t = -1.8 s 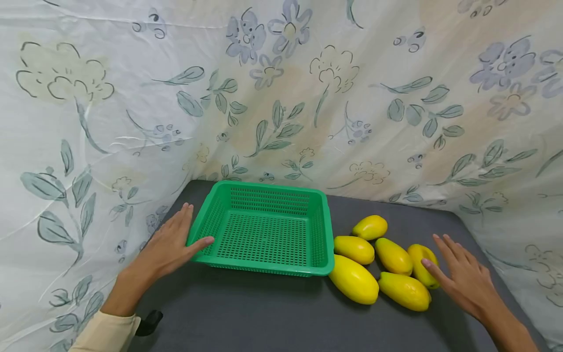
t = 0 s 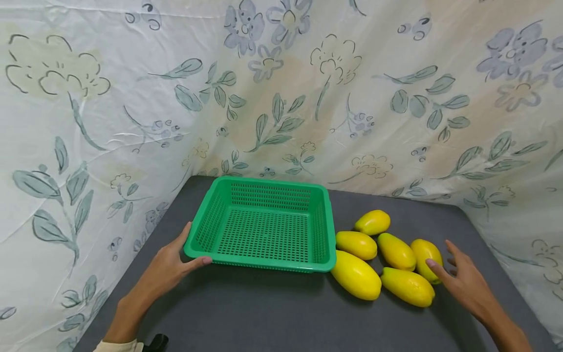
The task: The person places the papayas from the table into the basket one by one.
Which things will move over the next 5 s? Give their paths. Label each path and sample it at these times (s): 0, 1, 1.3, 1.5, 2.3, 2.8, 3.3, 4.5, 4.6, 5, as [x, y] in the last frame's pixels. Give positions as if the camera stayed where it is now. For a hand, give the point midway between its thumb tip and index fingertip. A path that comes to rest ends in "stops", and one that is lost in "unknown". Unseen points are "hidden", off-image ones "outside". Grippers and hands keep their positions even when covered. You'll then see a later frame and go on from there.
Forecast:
small yellow papaya: [427, 260] [427, 260] [424, 258] [425, 258] [432, 256] [436, 251] [433, 245] [413, 240] [410, 240] [398, 238]
right hand: [442, 248] [428, 251] [428, 251] [429, 251] [438, 249] [444, 244] [442, 239] [420, 232] [418, 231] [405, 229]

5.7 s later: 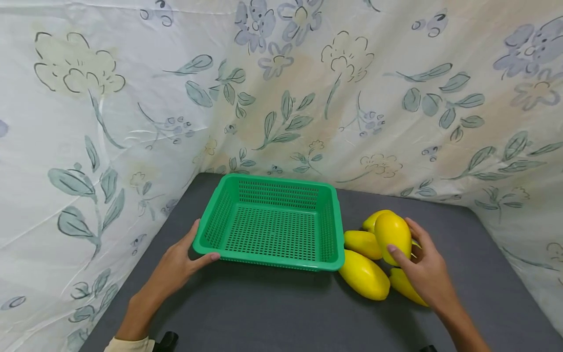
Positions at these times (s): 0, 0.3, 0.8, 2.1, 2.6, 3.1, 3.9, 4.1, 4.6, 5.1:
small yellow papaya: [393, 238] [386, 237] [372, 238] [340, 236] [320, 238] [233, 232] stops
right hand: [400, 229] [394, 231] [380, 232] [345, 230] [347, 227] [349, 230] [356, 234] [361, 235] [374, 237] [391, 240]

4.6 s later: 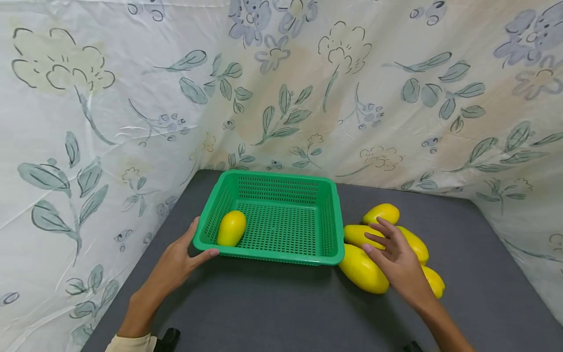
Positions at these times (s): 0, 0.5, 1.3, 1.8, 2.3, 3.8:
medium yellow papaya: [428, 282] [428, 282] [428, 282] [428, 282] [428, 282] [414, 277]
right hand: [374, 231] [391, 234] [412, 242] [427, 244] [433, 248] [417, 270]

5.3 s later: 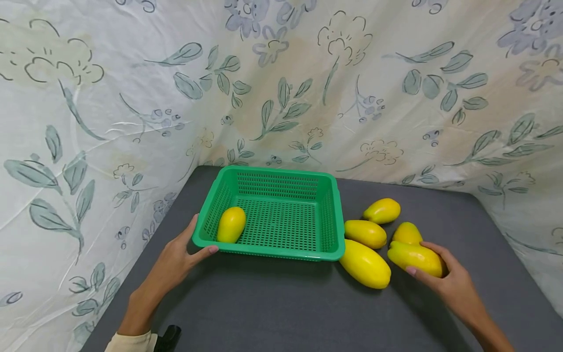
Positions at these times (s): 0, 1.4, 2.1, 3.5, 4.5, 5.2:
medium yellow papaya: [416, 260] [381, 236] [365, 230] [281, 209] stops
right hand: [418, 253] [384, 231] [368, 226] [349, 229] [358, 231] [361, 240]

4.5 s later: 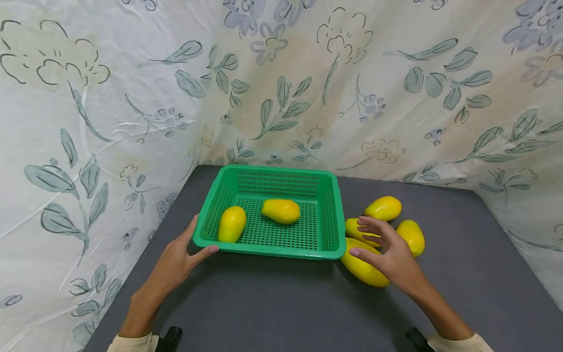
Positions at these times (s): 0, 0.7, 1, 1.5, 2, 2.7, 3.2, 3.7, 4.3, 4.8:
right hand: [358, 232] [360, 241] [364, 243] [367, 248] [367, 252] [365, 256] [363, 259] [362, 259] [365, 259] [368, 254]

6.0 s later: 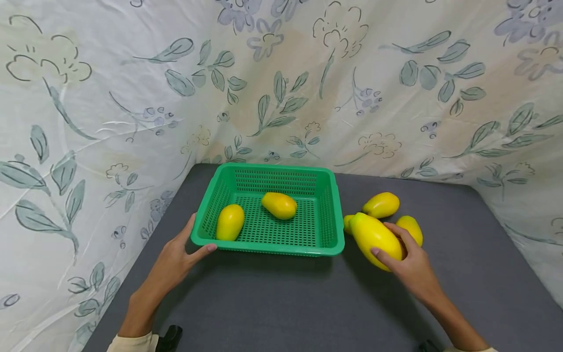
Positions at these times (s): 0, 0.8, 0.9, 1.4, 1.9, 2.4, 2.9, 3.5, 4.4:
large yellow papaya: [376, 242] [380, 232] [379, 231] [376, 228] [368, 227] [357, 225] [349, 222] [337, 223] [283, 221]
right hand: [382, 235] [387, 227] [387, 225] [383, 224] [375, 222] [365, 220] [357, 218] [349, 217] [360, 221]

